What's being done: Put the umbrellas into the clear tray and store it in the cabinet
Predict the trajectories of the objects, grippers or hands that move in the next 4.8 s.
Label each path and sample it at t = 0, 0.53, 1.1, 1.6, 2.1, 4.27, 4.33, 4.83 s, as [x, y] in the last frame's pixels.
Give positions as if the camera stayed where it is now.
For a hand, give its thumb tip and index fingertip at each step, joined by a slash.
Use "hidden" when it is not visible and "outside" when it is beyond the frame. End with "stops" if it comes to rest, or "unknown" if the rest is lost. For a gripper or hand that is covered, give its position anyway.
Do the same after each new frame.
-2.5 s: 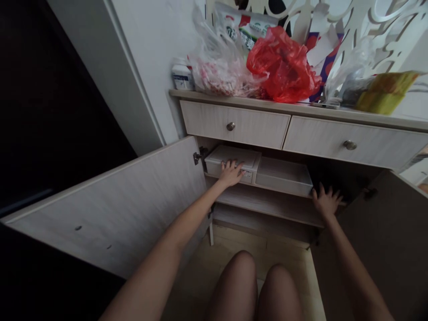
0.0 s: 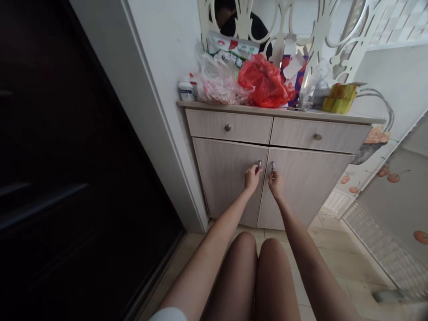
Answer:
light wood cabinet door: [231, 180] [230, 178] [229, 180] [229, 180] hidden [156, 196] stops
light wood cabinet door: [302, 187] [303, 185] [305, 188] [305, 188] [304, 188] [369, 224] stops
left hand: [260, 170]/[260, 168] [261, 167]/[262, 170] [248, 187]/[248, 200] [253, 159]/[255, 177] unknown
right hand: [269, 174]/[270, 173] [268, 171]/[268, 170] [283, 190]/[281, 203] unknown

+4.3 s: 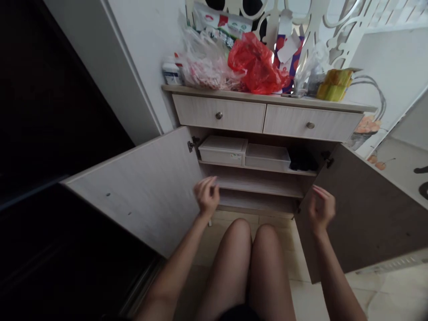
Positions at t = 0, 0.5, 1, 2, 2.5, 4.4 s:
clear plastic tray: [267, 157] [268, 158] [262, 199] [256, 221] stops
black folded umbrella: [294, 159] [294, 159] [294, 159] [294, 159] [288, 160] [250, 202]
left hand: [216, 185]/[214, 181] [251, 160]/[254, 163] [233, 212]/[241, 212] [228, 226]/[229, 221] [228, 227]/[230, 222] [227, 226]/[228, 219]
right hand: [315, 197]/[314, 190] [285, 162]/[285, 166] [289, 219]/[285, 218] [291, 164]/[297, 161] [292, 170]/[296, 165] [297, 164]/[300, 164]

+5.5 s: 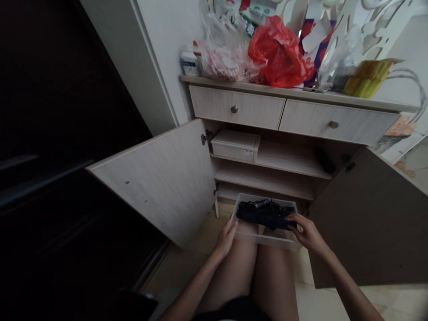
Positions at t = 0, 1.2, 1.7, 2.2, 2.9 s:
dark patterned folded umbrella: [324, 160] [322, 159] hidden hidden [263, 230]
right hand: [290, 224]/[286, 223] [319, 168]/[323, 166] unknown

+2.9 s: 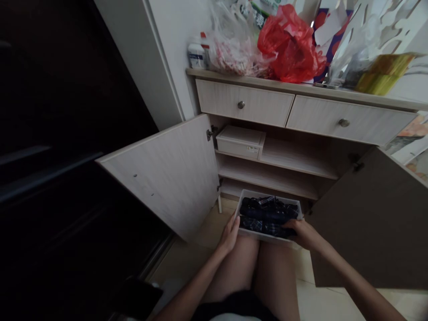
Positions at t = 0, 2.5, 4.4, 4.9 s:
clear plastic tray: [270, 218] [296, 213] hidden hidden
white plastic storage box: [241, 142] [230, 161] [271, 182] [276, 152]
dark patterned folded umbrella: [267, 228] [292, 222] hidden hidden
left hand: [239, 216]/[241, 210] [204, 154]/[209, 159] [241, 172]/[245, 179] unknown
right hand: [291, 238]/[281, 231] [324, 226]/[316, 221] unknown

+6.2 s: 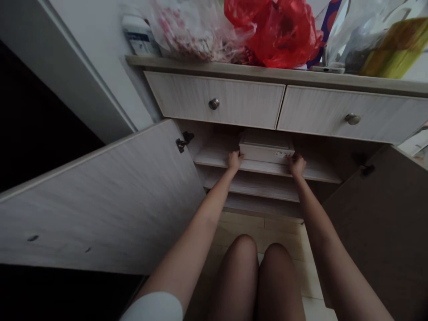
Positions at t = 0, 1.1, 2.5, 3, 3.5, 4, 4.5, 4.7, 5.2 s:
light wood cabinet door: [110, 207] [110, 207] [173, 206] [210, 187] [223, 180] [224, 175] [223, 173] [224, 173] [222, 179]
light wood cabinet door: [378, 232] [378, 232] hidden [335, 199] [325, 191] [325, 185] [325, 185] [326, 185] [330, 196]
left hand: [244, 156]/[243, 155] [241, 156]/[240, 155] [148, 250]/[149, 243] [236, 208]/[235, 205] [258, 182]/[257, 182] [263, 171]/[263, 170] [263, 167]/[264, 166] [263, 167]/[264, 165] [258, 172]/[252, 159]
right hand: [288, 155]/[291, 157] [292, 165]/[294, 163] unknown

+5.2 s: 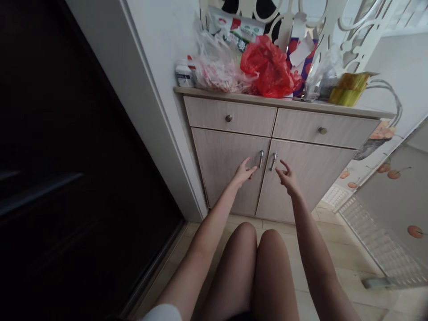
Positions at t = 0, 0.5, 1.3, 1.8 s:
light wood cabinet door: [231, 171] [231, 171] [230, 174] [218, 179]
light wood cabinet door: [306, 180] [306, 180] [306, 181] [316, 187]
left hand: [257, 167]/[253, 158] [255, 178]/[256, 168] [257, 171]/[258, 170] [231, 195]/[231, 193]
right hand: [275, 168]/[279, 161] [277, 183]/[278, 167] [275, 172]/[273, 172] [301, 205]/[299, 202]

